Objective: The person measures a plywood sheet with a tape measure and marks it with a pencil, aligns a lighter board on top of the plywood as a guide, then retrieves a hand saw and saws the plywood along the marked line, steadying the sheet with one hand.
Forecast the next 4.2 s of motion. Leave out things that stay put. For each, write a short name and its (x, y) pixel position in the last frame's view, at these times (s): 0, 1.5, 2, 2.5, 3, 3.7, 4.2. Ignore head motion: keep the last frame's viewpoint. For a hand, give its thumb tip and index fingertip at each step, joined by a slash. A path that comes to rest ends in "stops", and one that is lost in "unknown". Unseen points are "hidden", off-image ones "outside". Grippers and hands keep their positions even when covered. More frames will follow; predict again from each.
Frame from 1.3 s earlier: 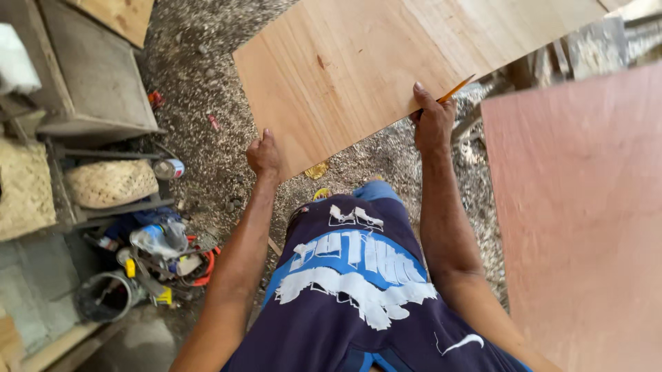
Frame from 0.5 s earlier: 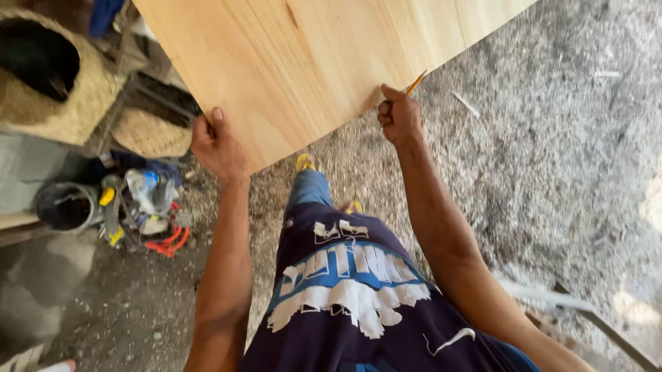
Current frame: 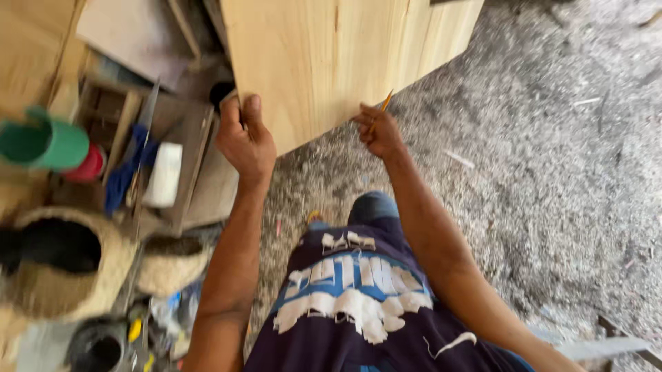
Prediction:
light wooden board: (336, 46) outside outside hidden hidden hidden hidden
orange pencil: (384, 105) outside outside outside outside outside outside
left hand: (253, 97)/(250, 103) outside outside outside outside outside outside
right hand: (363, 103)/(363, 112) outside outside outside outside outside outside

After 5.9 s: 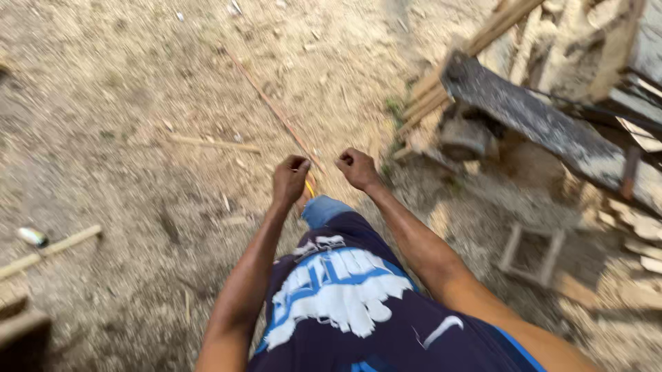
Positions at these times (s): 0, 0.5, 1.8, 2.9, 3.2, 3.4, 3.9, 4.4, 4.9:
left hand: (309, 160)/(305, 159) (318, 0)/outside outside outside outside outside outside outside outside
right hand: (335, 159)/(342, 158) outside outside outside outside outside outside outside outside

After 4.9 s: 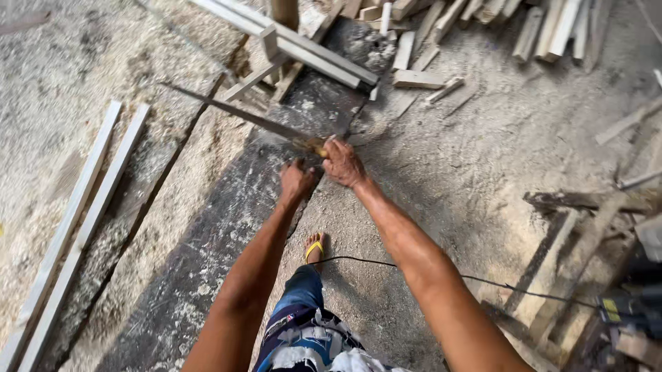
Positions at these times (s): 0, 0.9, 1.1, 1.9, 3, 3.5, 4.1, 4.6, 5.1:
hand saw with wooden handle: (264, 124) outside outside outside outside outside outside outside outside
left hand: (313, 168)/(304, 159) outside outside outside outside outside outside outside outside
right hand: (324, 158)/(325, 148) outside outside outside outside outside outside outside outside

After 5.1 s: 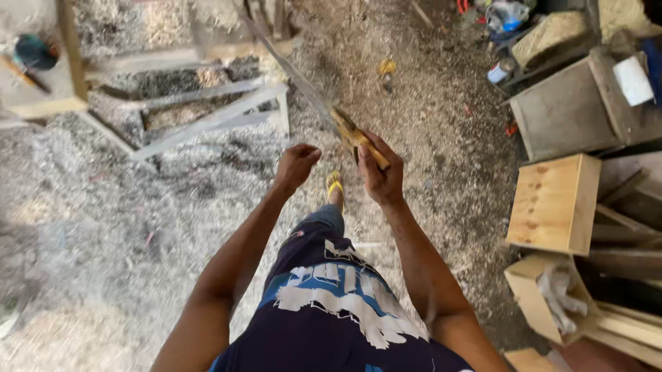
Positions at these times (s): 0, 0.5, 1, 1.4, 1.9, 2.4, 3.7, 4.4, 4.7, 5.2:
hand saw with wooden handle: (310, 93) outside outside outside outside outside outside outside outside outside
left hand: (318, 152)/(317, 151) (354, 37)/(351, 45) outside outside outside outside outside outside outside/(322, 2) (303, 43)/(306, 55)
right hand: (363, 147)/(360, 133) outside outside outside outside outside outside outside outside outside

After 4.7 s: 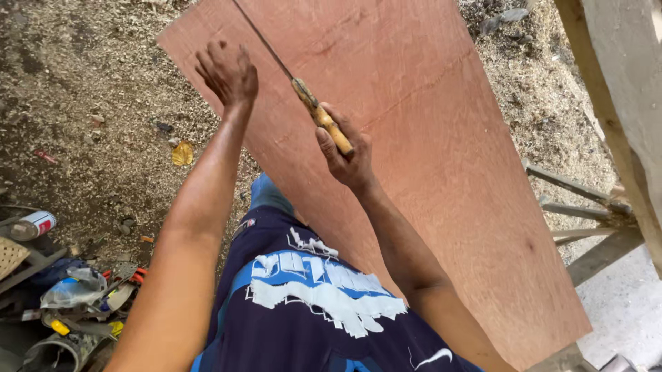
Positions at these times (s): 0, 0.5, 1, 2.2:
hand saw with wooden handle: (288, 72) (257, 6) (264, 15) (255, 23)
left hand: (242, 45)/(212, 40) outside outside/(223, 3) outside/(229, 2)
right hand: (321, 130)/(327, 107) (297, 72)/(303, 48) (300, 68)/(304, 46) (293, 75)/(293, 50)

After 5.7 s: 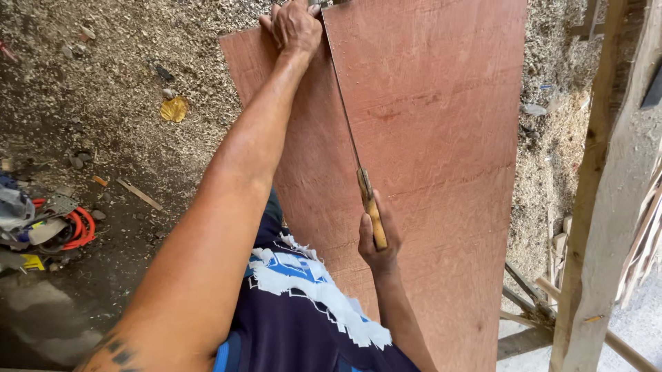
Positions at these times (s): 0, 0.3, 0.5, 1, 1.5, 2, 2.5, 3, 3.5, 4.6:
hand saw with wooden handle: (352, 139) (341, 83) (341, 87) (356, 156) (354, 146) (357, 155) (359, 166) (362, 174) (356, 154) (374, 213)
left hand: (308, 1)/(310, 11) (316, 11)/outside (309, 55)/(258, 14) (309, 75)/(248, 34) (308, 76)/(243, 36) (310, 77)/(243, 40) (311, 73)/(241, 38) (312, 71)/(238, 36) (313, 106)/(245, 75) (324, 131)/(263, 104)
right hand: (366, 202)/(375, 179) (349, 141)/(359, 120) (348, 140)/(359, 115) (364, 207)/(376, 187) (362, 199)/(374, 181) (365, 206)/(376, 188) (368, 219)/(378, 201) (369, 222)/(379, 206) (357, 201)/(372, 179) (387, 255)/(392, 236)

